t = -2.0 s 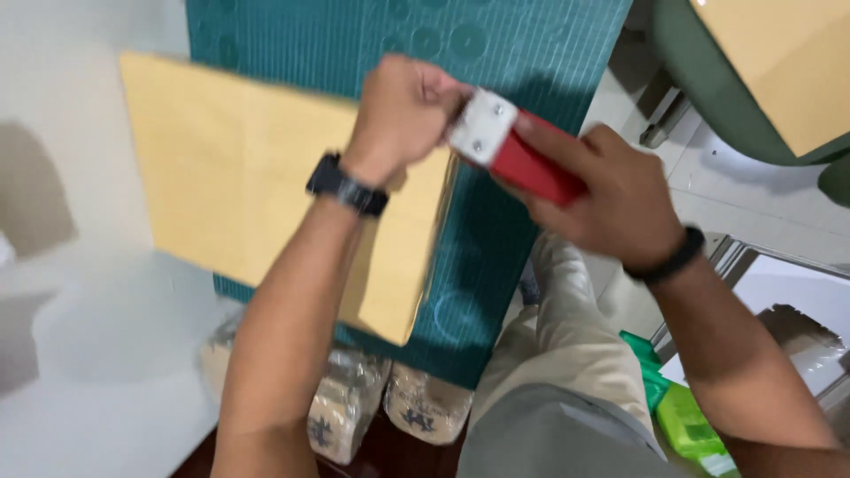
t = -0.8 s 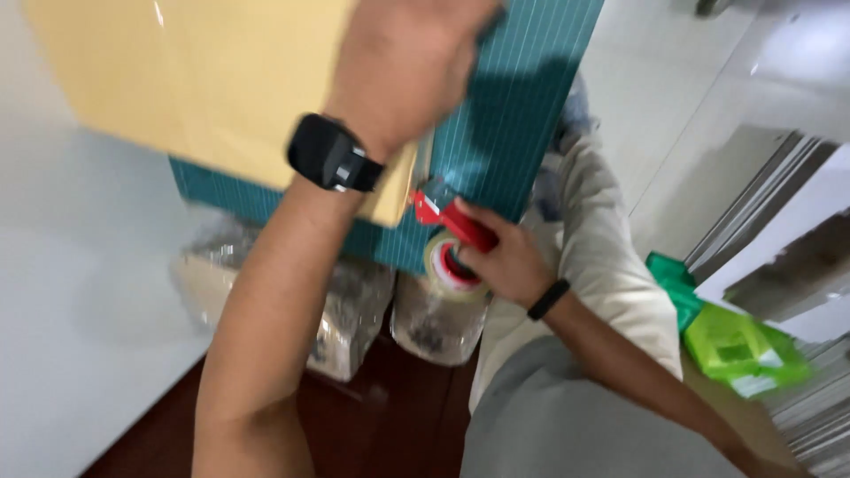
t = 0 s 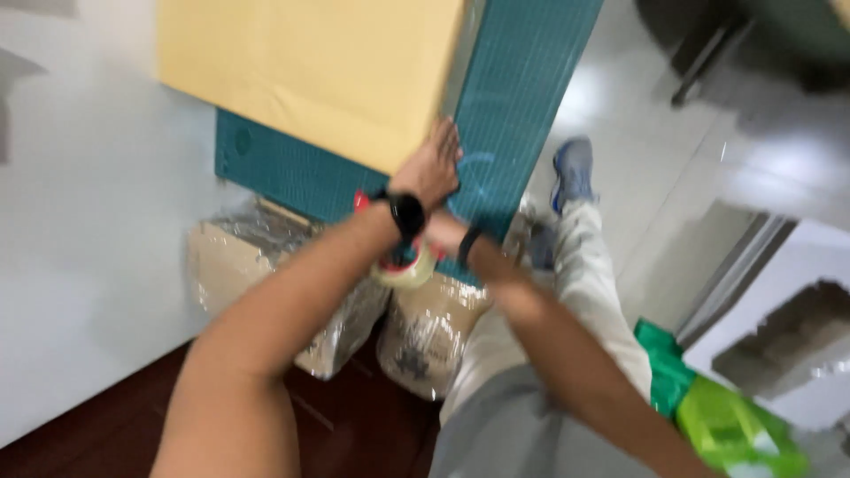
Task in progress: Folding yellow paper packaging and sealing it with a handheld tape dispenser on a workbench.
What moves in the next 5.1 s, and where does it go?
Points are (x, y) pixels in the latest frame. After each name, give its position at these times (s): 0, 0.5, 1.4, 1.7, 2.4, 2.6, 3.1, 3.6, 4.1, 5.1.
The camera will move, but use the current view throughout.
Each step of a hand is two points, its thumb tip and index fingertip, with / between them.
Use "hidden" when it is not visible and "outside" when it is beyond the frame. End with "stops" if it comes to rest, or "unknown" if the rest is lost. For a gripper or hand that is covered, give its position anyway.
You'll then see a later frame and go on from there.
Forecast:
yellow paper-wrapped package: (312, 46) (312, 46) (312, 46) (312, 46) (312, 46) (340, 29) (352, 11) outside outside outside
red handheld tape dispenser: (398, 250) (631, 289) outside outside (474, 202) (525, 101) outside outside outside (362, 110)
left hand: (447, 176)/(456, 155) (371, 181)/(390, 161) (462, 171)/(463, 165) (475, 134)/(469, 109) (329, 176)/(342, 185) (340, 152)/(359, 162) (438, 105)/(458, 112) (318, 145)/(307, 176) (478, 160)/(503, 161) (406, 226)/(413, 219)
right hand: (420, 212)/(414, 218) (642, 285)/(636, 253) outside outside (497, 203)/(497, 210) (554, 95)/(557, 94) outside outside outside (382, 52)/(349, 122)

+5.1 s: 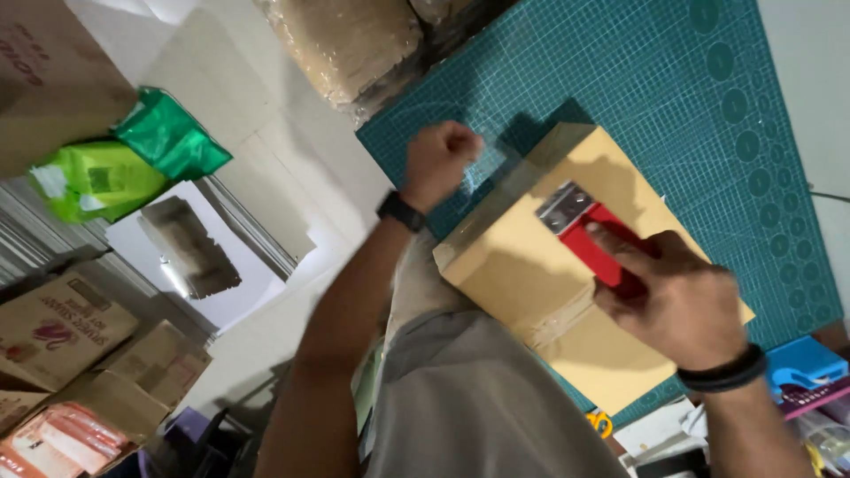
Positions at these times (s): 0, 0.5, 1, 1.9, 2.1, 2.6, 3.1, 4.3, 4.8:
yellow paper-wrapped package: (584, 272) (584, 272) (584, 272) (584, 272) (584, 272) (584, 272) (584, 272) (605, 295) (575, 319)
red handheld tape dispenser: (595, 239) (595, 265) (615, 311) (638, 341) (627, 332) (640, 355) (631, 391) (675, 363) (675, 363)
left hand: (484, 147)/(484, 156) (515, 180)/(499, 164) (628, 265)/(659, 236) (687, 365)/(715, 358) (692, 383)/(682, 364) (624, 349)/(619, 338) (664, 372)/(648, 351) (524, 187)/(506, 176) (555, 222)/(553, 166)
right hand: (608, 285)/(599, 229) (631, 294)/(622, 246) (686, 365)/(683, 324) (708, 401)/(717, 401) (704, 389)/(708, 381) (720, 405)/(722, 390) (684, 442)/(717, 440) (706, 352)/(675, 331) (622, 395)/(611, 375)

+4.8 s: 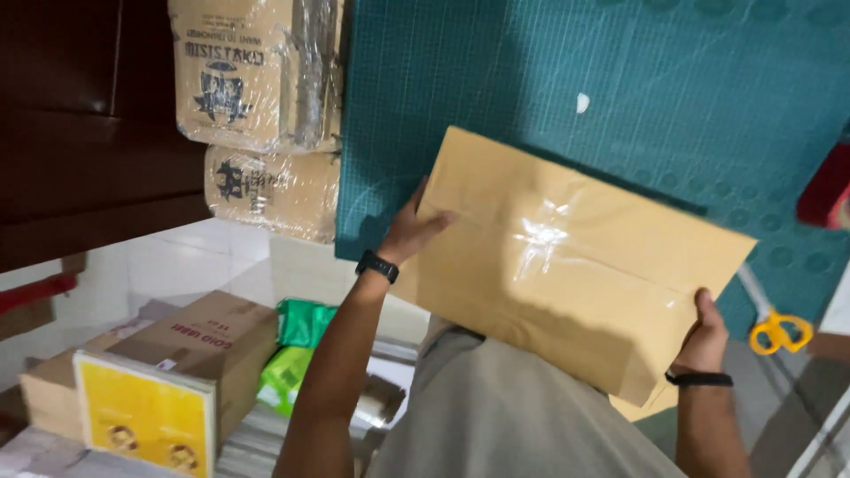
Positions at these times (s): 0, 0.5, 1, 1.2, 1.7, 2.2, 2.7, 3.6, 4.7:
yellow paper-wrapped package: (564, 263) (557, 268) (549, 261) (545, 263) (562, 264) (571, 274) (564, 229) (557, 210) (557, 210)
red handheld tape dispenser: (829, 189) (829, 189) (829, 189) (829, 189) (829, 189) (829, 189) (829, 189) (736, 231) (544, 227)
left hand: (452, 217)/(437, 176) (461, 215)/(416, 160) (437, 209)/(426, 181) (433, 205)/(427, 182) (415, 167)/(429, 156) (421, 187)/(439, 171) (412, 155)/(425, 145) (670, 310)/(682, 213) (382, 193)/(385, 194)
right hand: (702, 291)/(685, 276) (690, 297)/(706, 309) (501, 227)/(499, 225) (460, 215)/(463, 211) (741, 309)/(725, 307) (700, 288)/(686, 275) (712, 210)/(704, 197) (778, 307)/(783, 288) (548, 259)/(518, 226)

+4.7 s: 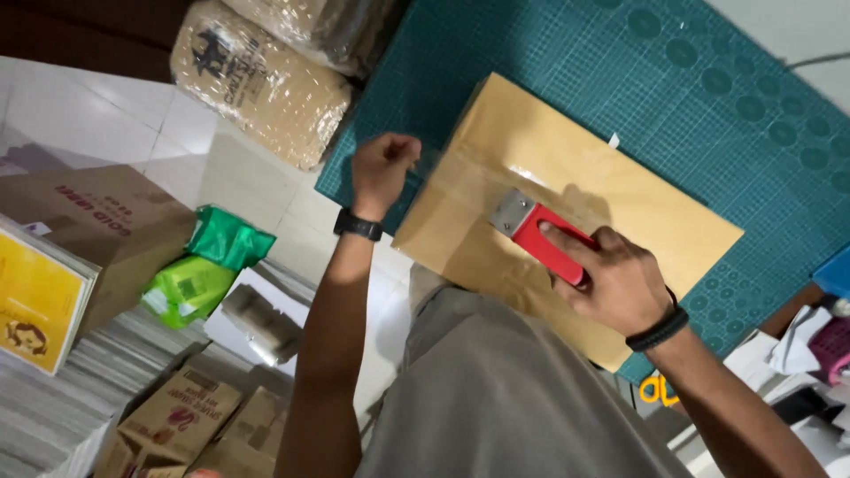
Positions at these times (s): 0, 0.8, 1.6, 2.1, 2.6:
red handheld tape dispenser: (542, 236) (527, 218) (690, 330) (689, 323) (764, 262)
left hand: (418, 141)/(418, 144) (493, 162)/(503, 126) (507, 175)/(505, 132) (634, 270)/(645, 253) (664, 318)/(695, 313)
right hand: (559, 271)/(549, 232) (540, 253)/(531, 205) (717, 369)/(712, 327) (716, 351)/(718, 326) (742, 297)/(787, 269)

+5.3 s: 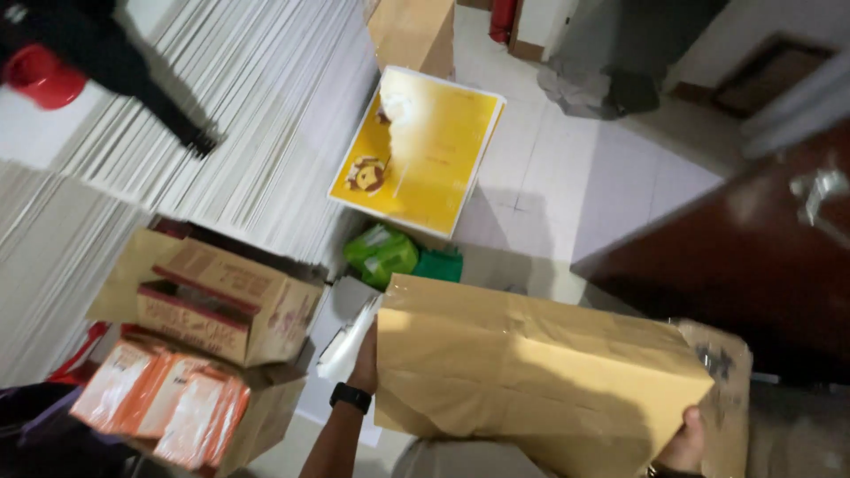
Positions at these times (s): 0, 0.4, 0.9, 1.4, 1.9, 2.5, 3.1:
yellow paper-wrapped package: (538, 372) (570, 202) (619, 13) outside outside outside (389, 8)
left hand: (392, 311)/(411, 301) (432, 139)/(452, 138) (488, 3)/(496, 9) outside outside (358, 35)/(368, 55) (398, 12)/(371, 26)
right hand: (694, 413)/(675, 384) (704, 206)/(684, 211) (741, 9)/outside outside outside outside outside

